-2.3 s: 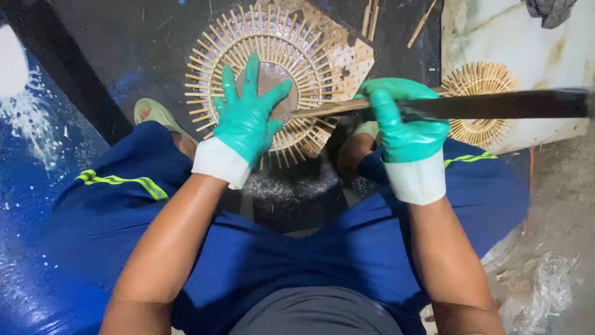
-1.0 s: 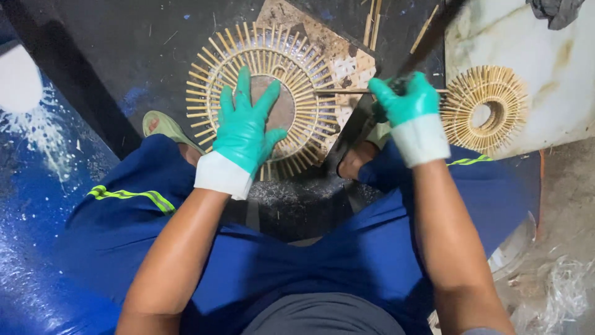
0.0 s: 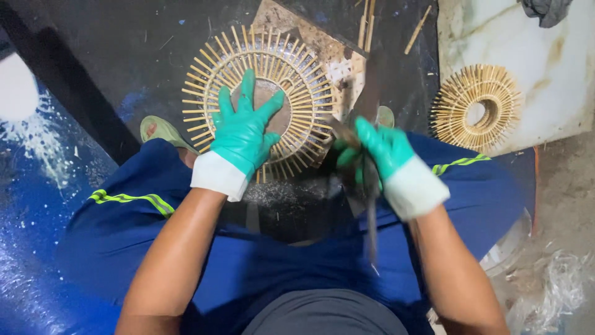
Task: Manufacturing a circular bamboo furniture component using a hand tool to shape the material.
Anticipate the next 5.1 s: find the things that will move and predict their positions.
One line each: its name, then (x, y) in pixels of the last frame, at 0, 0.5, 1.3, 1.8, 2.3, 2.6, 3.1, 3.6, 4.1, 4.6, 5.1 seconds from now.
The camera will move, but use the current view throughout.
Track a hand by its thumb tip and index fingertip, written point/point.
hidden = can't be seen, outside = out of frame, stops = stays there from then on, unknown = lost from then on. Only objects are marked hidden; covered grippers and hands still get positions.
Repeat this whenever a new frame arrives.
long dark metal blade: (369, 172) (355, 198) (361, 46) (375, 28) (354, 46) (356, 63) (358, 53) (378, 52) (363, 66) (365, 59) (368, 64)
long flat bamboo stick: (346, 133) (332, 177) (346, 84) (354, 67) (347, 80) (354, 88) (353, 81) (367, 84) (361, 92) stops
left hand: (276, 142)/(284, 99) (277, 141)/(285, 100) (268, 143)/(281, 100) (269, 141)/(278, 101) (276, 138)/(283, 105) (273, 144)/(288, 112) (277, 135)/(276, 88) (281, 139)/(273, 88) (273, 141)/(283, 98) (279, 138)/(279, 92) (279, 141)/(280, 95)
right hand: (361, 125)/(343, 150) (337, 162)/(321, 183) (338, 79)/(360, 80) (348, 59)/(363, 64) (336, 76)/(353, 67) (341, 86)/(361, 85) (341, 78)/(361, 76) (356, 77)/(374, 78) (347, 89)/(368, 83) (347, 84)/(365, 81) (349, 83)/(368, 79)

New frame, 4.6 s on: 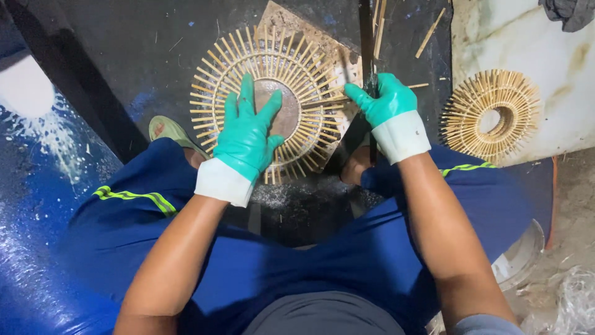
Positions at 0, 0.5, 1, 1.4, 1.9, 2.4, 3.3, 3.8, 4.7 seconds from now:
long dark metal blade: (368, 65) (370, 72) (408, 212) (410, 206) (418, 194) (418, 191) (364, 66) (368, 199) (372, 63)
long flat bamboo stick: (361, 95) (362, 95) (335, 168) (334, 170) (341, 163) (343, 154) (350, 91) (336, 173) (364, 51)
left hand: (279, 143)/(279, 97) (279, 146)/(280, 100) (285, 149)/(284, 106) (279, 149)/(286, 110) (278, 156)/(283, 118) (274, 152)/(279, 123) (275, 146)/(268, 101) (273, 146)/(270, 102) (223, 129)/(195, 100)
right hand: (349, 91)/(368, 88) (350, 90)/(370, 86) (345, 173)/(337, 159) (343, 174)/(334, 161) (353, 168)/(344, 156) (356, 158)/(347, 145) (339, 92)/(362, 81) (349, 159)/(329, 163) (386, 62)/(380, 68)

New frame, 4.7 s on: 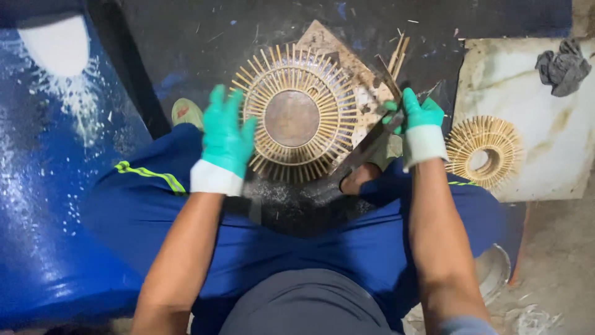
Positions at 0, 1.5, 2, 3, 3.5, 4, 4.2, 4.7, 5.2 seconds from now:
large round bamboo spoked frame: (292, 114) (293, 116) (296, 117) (296, 114) (297, 114) (293, 113) (296, 114) (398, 134) (303, 113)
long dark metal blade: (395, 91) (359, 78) (359, 78) (359, 78) (359, 78) (359, 78) (359, 78) (361, 91) (363, 102)
long flat bamboo stick: (388, 79) (373, 115) stops
left hand: (253, 121)/(236, 91) (302, 137)/(273, 82) (297, 139)/(262, 79) (305, 139)/(285, 74) (300, 133)/(278, 66) (228, 100)/(231, 108) (221, 94)/(241, 109) (392, 152)/(404, 126) (306, 112)/(308, 106)
right hand: (406, 92)/(400, 96) (333, 121)/(346, 132) (336, 107)/(352, 121) (335, 111)/(347, 122) (337, 110)/(350, 119) (311, 102)/(330, 110) (324, 92)/(335, 102) (397, 96)/(382, 98) (356, 136)/(370, 130)

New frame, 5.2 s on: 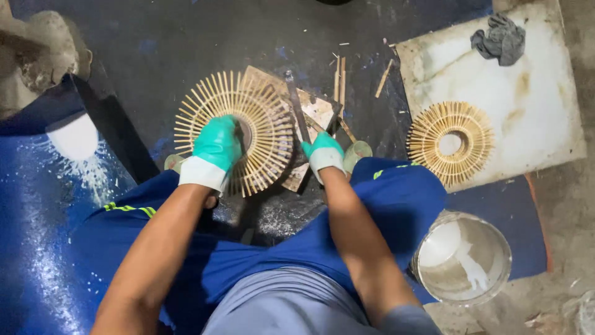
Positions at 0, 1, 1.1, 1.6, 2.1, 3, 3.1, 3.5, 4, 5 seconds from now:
long dark metal blade: (299, 114) (316, 115) (325, 107) (346, 143) (316, 207) (311, 207) (312, 202) (312, 203) (315, 202) (318, 203)
left hand: (239, 131)/(241, 126) (249, 147)/(236, 113) (251, 147)/(240, 114) (254, 147)/(248, 110) (254, 152)/(250, 114) (256, 149)/(256, 118) (255, 150)/(255, 119) (255, 151)/(250, 116) (255, 153)/(254, 121) (259, 154)/(257, 123)
right hand: (303, 144)/(318, 136) (303, 167)/(298, 164) (297, 161)/(291, 156) (318, 168)/(331, 132) (314, 173)/(300, 178) (311, 173)/(296, 177) (308, 171)/(295, 178) (312, 171)/(296, 177) (310, 171)/(297, 179) (318, 171)/(302, 176)

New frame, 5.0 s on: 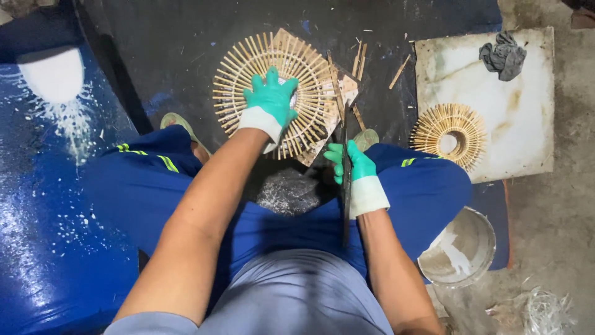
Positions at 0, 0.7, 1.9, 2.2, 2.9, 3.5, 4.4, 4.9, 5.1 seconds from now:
large round bamboo spoked frame: (274, 95) (271, 98) (272, 98) (270, 100) (266, 100) (265, 103) (262, 103) stops
left hand: (293, 117)/(296, 84) (285, 117)/(294, 84) (289, 123)/(294, 90) (283, 125)/(295, 93) (284, 126)/(289, 92) (281, 126)/(292, 93) (284, 129)/(286, 96) (278, 129)/(276, 83) (275, 131)/(277, 86)
right hand: (352, 142)/(332, 146) (348, 145)/(329, 151) (346, 145)/(327, 154) (351, 144)/(332, 151) (347, 145)/(328, 154) (347, 143)/(328, 151) (344, 143)/(325, 151) (340, 141)/(323, 152) (338, 142)/(320, 152)

